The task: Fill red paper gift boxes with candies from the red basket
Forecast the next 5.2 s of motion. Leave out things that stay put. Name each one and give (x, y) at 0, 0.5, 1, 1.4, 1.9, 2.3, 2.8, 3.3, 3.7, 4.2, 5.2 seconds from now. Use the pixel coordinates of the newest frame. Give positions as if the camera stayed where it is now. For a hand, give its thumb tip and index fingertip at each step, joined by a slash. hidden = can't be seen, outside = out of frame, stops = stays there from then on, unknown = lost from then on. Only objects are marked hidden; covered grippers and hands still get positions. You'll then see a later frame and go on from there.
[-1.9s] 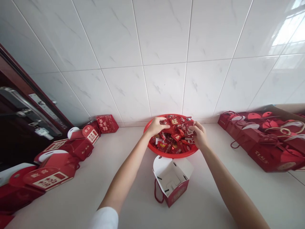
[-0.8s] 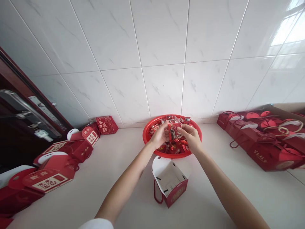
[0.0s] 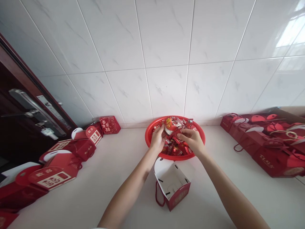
red snack packet with yellow lettering: (172, 126) (171, 128) (167, 132) (168, 132) (175, 132) (186, 131) (188, 129) (188, 129) (187, 130) (182, 131) (179, 147)
handful of red wrapped candies: (180, 135) (180, 136) (182, 136) (183, 135) (181, 136) (191, 134) (194, 132) (194, 132) (193, 132) (188, 133) (188, 154)
left hand: (166, 123)/(166, 126) (169, 125)/(168, 129) (166, 125)/(165, 126) (166, 126)/(166, 126) (174, 129)/(174, 129) (165, 129)/(169, 127) (181, 141)/(179, 138) (170, 136)/(173, 130) (164, 133)/(170, 131) (172, 137)/(173, 135) (173, 158)/(176, 156)

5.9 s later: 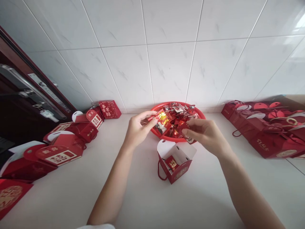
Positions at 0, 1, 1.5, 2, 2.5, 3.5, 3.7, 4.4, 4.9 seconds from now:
red gift box with round gold emblem: (175, 162) (175, 162) (173, 165) (173, 166) (176, 167) (172, 174) (173, 174) stops
red snack packet with yellow lettering: (162, 121) (177, 133) (174, 157) (171, 164) (175, 165) hidden hidden hidden hidden
handful of red wrapped candies: (190, 135) (169, 167) (169, 167) hidden hidden hidden hidden hidden hidden
left hand: (160, 119)/(158, 114) (169, 125)/(168, 119) (164, 150)/(159, 151) (165, 151)/(163, 154) (164, 160)/(166, 153) (165, 167)/(159, 159) (167, 164)/(166, 157) (176, 165)/(172, 163) (175, 169)/(174, 164)
right hand: (180, 132)/(182, 130) (178, 132)/(176, 120) (175, 154)/(166, 143) (175, 165)/(178, 171) (190, 152)/(187, 148) (182, 179)/(175, 177) (180, 181)/(176, 174) (183, 164)/(186, 160) (183, 166)/(187, 164)

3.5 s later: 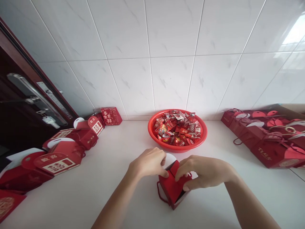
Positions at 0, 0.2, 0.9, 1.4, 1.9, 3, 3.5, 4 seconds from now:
red gift box with round gold emblem: (175, 184) (176, 185) (176, 187) (178, 186) (178, 186) (182, 182) (185, 180) (181, 170)
left hand: (167, 177)/(161, 168) (169, 174)/(169, 166) (179, 175)/(175, 172) (178, 180)/(177, 174) (178, 181)/(178, 174) (167, 183)/(171, 156) (169, 163)/(174, 154) (175, 155)/(180, 144)
right hand: (185, 190)/(178, 188) (184, 192)/(179, 185) (186, 175)/(189, 169) (186, 176)/(189, 174) (183, 169)/(181, 169) (184, 182)/(181, 175) (186, 180)/(189, 176) (185, 158)/(185, 158)

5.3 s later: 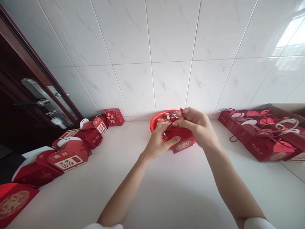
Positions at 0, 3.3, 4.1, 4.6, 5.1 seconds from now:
red gift box with round gold emblem: (181, 137) outside (275, 155) stops
red gift box with cream label: (66, 158) (66, 158) (66, 158) (71, 157) (85, 166)
left hand: (181, 136)/(179, 126) (191, 185)/(188, 194) (171, 169)/(170, 176) (85, 135)/(84, 139) (91, 149)/(85, 154)
right hand: (177, 121)/(178, 117) (297, 145)/(299, 147) unknown

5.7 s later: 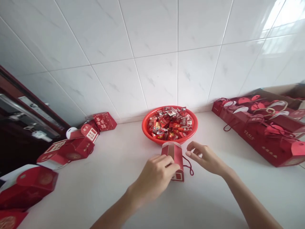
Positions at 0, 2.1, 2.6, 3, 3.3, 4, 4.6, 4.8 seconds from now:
red gift box with cream label: (172, 162) (169, 167) stops
bunch of red and white wrapped candies: hidden hidden hidden (170, 124) (168, 119) (177, 114) (178, 115) (171, 121)
left hand: (171, 167)/(175, 175) (169, 184)/(166, 151) (159, 136)/(161, 134) (163, 129)/(167, 130) (165, 119)/(167, 117) (170, 137)/(172, 133) (170, 129)/(172, 125) (169, 120)/(170, 120)
right hand: (185, 151)/(188, 154) (183, 152)/(177, 153) (187, 123)/(181, 121) (175, 124)/(170, 124) (170, 116)/(169, 124) (176, 114)/(177, 117) (176, 116)/(177, 117) (171, 127)/(170, 123)

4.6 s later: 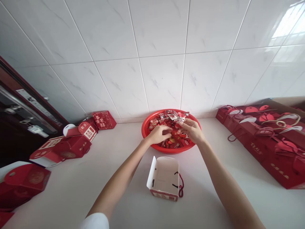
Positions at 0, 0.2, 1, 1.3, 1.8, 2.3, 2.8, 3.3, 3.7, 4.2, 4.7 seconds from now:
bunch of red and white wrapped candies: (181, 121) (173, 127) (172, 128) (171, 128) (172, 127) (184, 123) (185, 120) (185, 120) (184, 120) (183, 122) (186, 120)
left hand: (171, 135)/(174, 131) (171, 125)/(172, 126) (171, 128)/(170, 129) (171, 129)/(169, 130) (171, 130)/(172, 129) (174, 139)/(175, 140) (158, 115)/(160, 116) (168, 132)/(172, 132) (165, 121)/(167, 121) (166, 122)/(169, 119) (164, 137)/(167, 140)
right hand: (179, 122)/(179, 123) (172, 134)/(171, 129) (172, 133)/(178, 136) (171, 133)/(176, 136) (172, 129)/(173, 129) (182, 121)/(184, 122) (183, 122)/(184, 122) (182, 122)/(183, 122) (180, 122)/(182, 123) (177, 124)/(181, 123) (181, 120)/(188, 122)

